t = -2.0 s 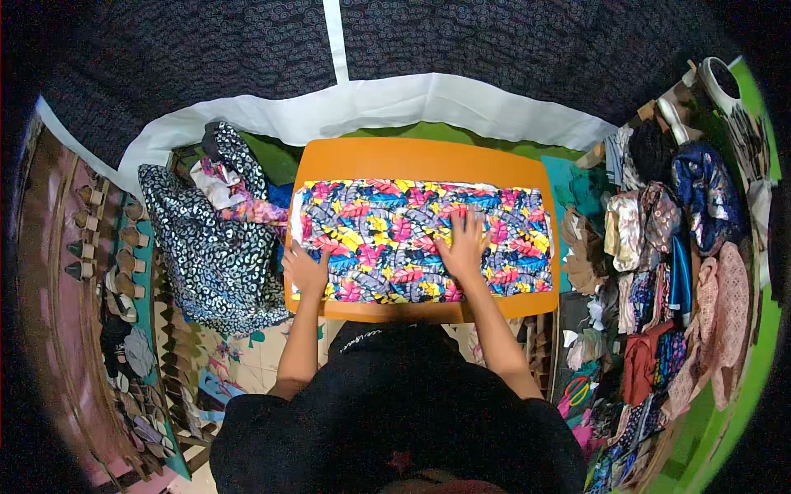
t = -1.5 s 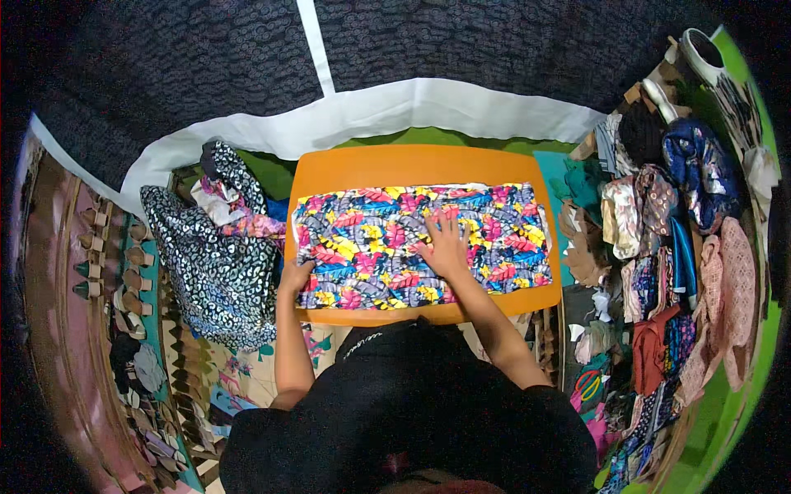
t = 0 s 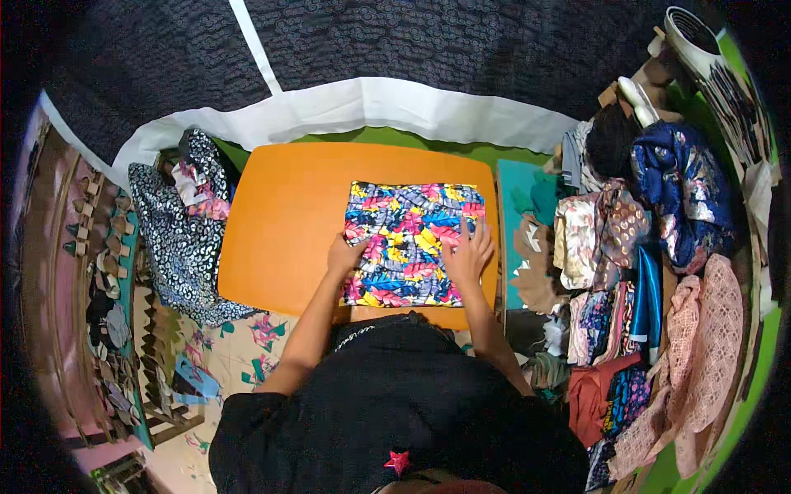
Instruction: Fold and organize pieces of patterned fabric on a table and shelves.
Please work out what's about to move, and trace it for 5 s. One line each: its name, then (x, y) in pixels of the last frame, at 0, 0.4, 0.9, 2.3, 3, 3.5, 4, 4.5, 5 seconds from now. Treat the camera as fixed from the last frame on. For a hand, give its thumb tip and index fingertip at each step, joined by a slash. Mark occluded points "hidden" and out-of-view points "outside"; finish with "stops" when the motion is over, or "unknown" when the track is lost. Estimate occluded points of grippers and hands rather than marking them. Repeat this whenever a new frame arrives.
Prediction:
multicolored leaf-print fabric: (412, 245) (409, 241) (410, 174) (406, 246) (414, 247) (432, 251) (438, 254) (435, 254) (411, 297)
left hand: (365, 242)/(349, 234) (357, 224)/(364, 226) (340, 200)/(338, 176) (373, 252)/(375, 241) (392, 256)/(390, 230) (442, 291)/(446, 274) (433, 316)/(455, 289) (415, 265)/(408, 246) (394, 276)/(399, 271)
right hand: (448, 243)/(468, 218) (451, 237)/(482, 233) (477, 208)/(475, 196) (386, 268)/(396, 239) (424, 273)/(431, 247) (465, 255)/(456, 250) (455, 242)/(481, 225) (452, 250)/(473, 235) (426, 314)/(431, 307)

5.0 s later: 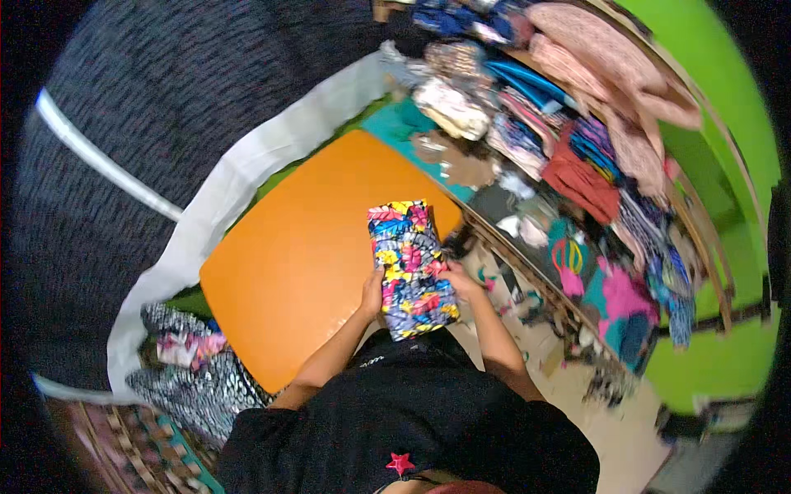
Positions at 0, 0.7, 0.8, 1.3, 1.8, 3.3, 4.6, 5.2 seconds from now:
multicolored leaf-print fabric: (412, 268) (611, 339) (634, 349) (704, 334) (710, 303) (687, 347) hidden hidden
pink floral fabric with white reverse: (188, 350) (188, 350) (188, 350) (188, 350) (188, 350) (188, 350) (188, 350) (195, 368)
left hand: (388, 271)/(389, 266) (564, 320)/(566, 322) (592, 328)/(592, 330) (681, 312)/(675, 293) (680, 291)/(678, 267) (425, 376)/(420, 367) (271, 376)/(274, 374) (243, 369)/(244, 368)
right hand: (436, 276)/(435, 268) (588, 348)/(581, 340) (608, 360)/(606, 348) (684, 336)/(683, 327) (694, 291)/(692, 284) (445, 371)/(441, 360) (281, 348)/(279, 345) (255, 366)/(243, 350)

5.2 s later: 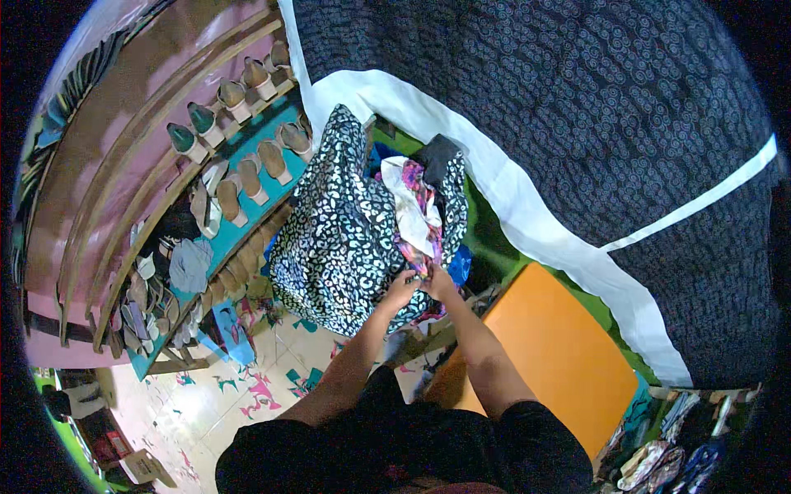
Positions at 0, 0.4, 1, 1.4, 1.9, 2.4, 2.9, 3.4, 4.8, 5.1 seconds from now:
pink floral fabric with white reverse: (414, 220) (417, 228) (424, 293) (439, 307) (479, 352) (571, 385) (557, 385) (559, 384) (563, 376) (549, 383)
left hand: (419, 278)/(415, 271) (400, 262)/(406, 269) (387, 240)/(424, 250) (449, 261)/(455, 251) (512, 310)/(517, 306) (499, 347)/(501, 328) (482, 367)/(485, 342) (496, 349)/(495, 343) (490, 381)/(493, 375) (486, 431)/(487, 426)
right hand: (418, 283)/(431, 262) (434, 280)/(430, 277) (497, 312)/(478, 310) (475, 311)/(462, 307) (476, 329)/(479, 316) (642, 383)/(632, 364) (563, 404)/(575, 409) (533, 403)/(546, 396) (539, 397)/(552, 405) (529, 392)/(536, 396)

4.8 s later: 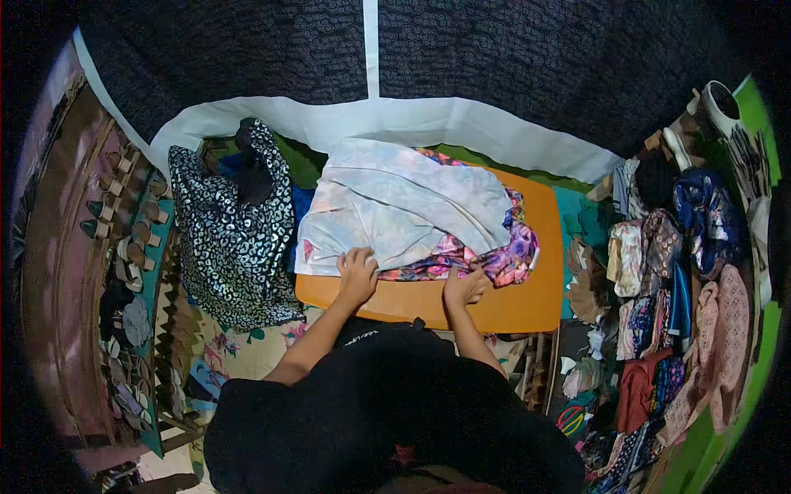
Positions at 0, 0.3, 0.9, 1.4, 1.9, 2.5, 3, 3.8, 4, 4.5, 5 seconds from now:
pink floral fabric with white reverse: (414, 216) (407, 230) (413, 248) (422, 262) (412, 262) (417, 254) (414, 259) (423, 250) (416, 253) (420, 255) (421, 232)
left hand: (377, 272)/(374, 264) (408, 323)/(407, 318) (349, 260)/(342, 239) (275, 294)/(276, 291) (299, 285)/(292, 275) (287, 291)/(287, 286) (316, 274)/(305, 262) (313, 262)/(307, 260) (323, 273)/(312, 275) (383, 223)/(371, 214) (360, 167)/(341, 154)
right hand: (455, 267)/(478, 269) (441, 268)/(457, 270) (506, 328)/(500, 320) (547, 376)/(546, 373) (490, 335)/(495, 338) (480, 305)/(506, 296) (475, 294)/(504, 287) (532, 220)/(523, 216) (519, 216)/(519, 219) (451, 207)/(453, 188) (514, 177)/(527, 168)

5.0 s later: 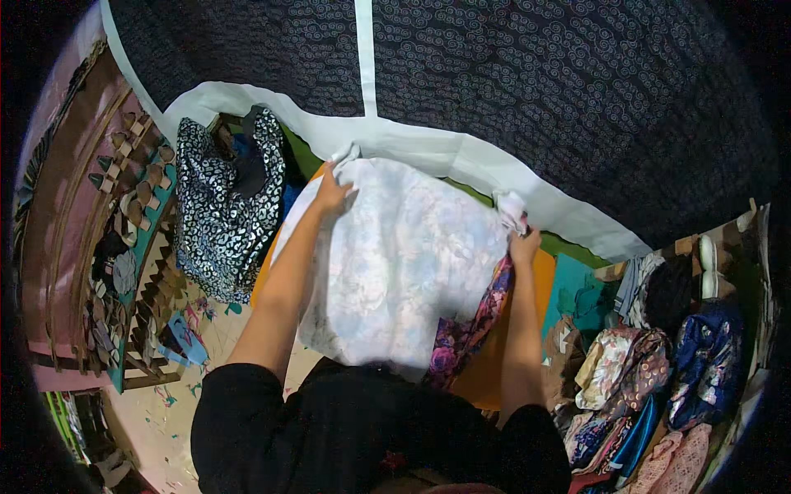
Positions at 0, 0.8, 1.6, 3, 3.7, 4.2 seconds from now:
pink floral fabric with white reverse: (398, 266) (395, 273) (387, 282) (391, 309) (386, 326) (385, 366)
left hand: (355, 183)/(342, 165) (379, 274)/(365, 247) (274, 311)/(263, 291) (288, 373)/(281, 366) (290, 409)/(287, 406) (283, 386)/(290, 382)
right hand: (515, 235)/(534, 228) (470, 291)/(494, 277) (461, 378)/(491, 384) (454, 415)/(464, 416) (426, 441)/(436, 440) (452, 445)/(450, 438)

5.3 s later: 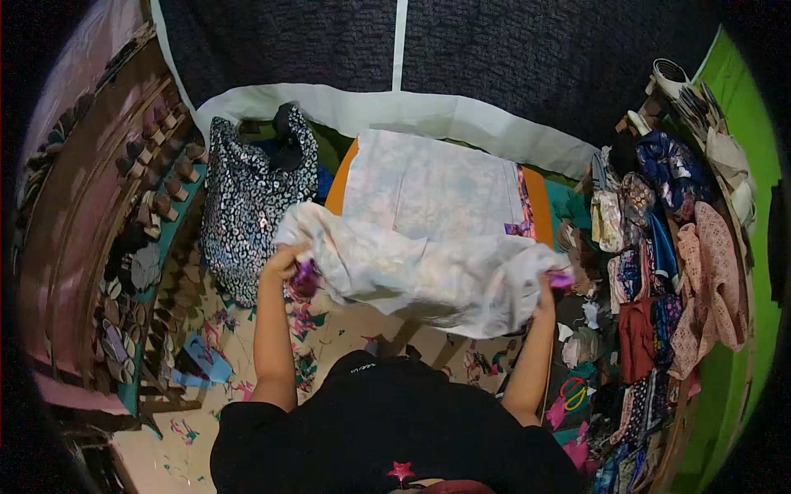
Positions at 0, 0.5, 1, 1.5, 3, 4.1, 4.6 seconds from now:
pink floral fabric with white reverse: (426, 241) (433, 193) (434, 165) (427, 200) (433, 162) (427, 227) (425, 205)
left hand: (297, 247)/(298, 242) (303, 152)/(312, 134) (328, 72)/(339, 73) (330, 230)/(304, 224) (295, 96)/(298, 96) (265, 255)/(268, 253) (216, 197)/(218, 187)
right hand: (543, 282)/(529, 271) (588, 234)/(584, 227) (552, 119)/(542, 117) (541, 243)/(555, 248) (588, 192)/(582, 195) (552, 318)/(548, 310) (603, 303)/(603, 294)

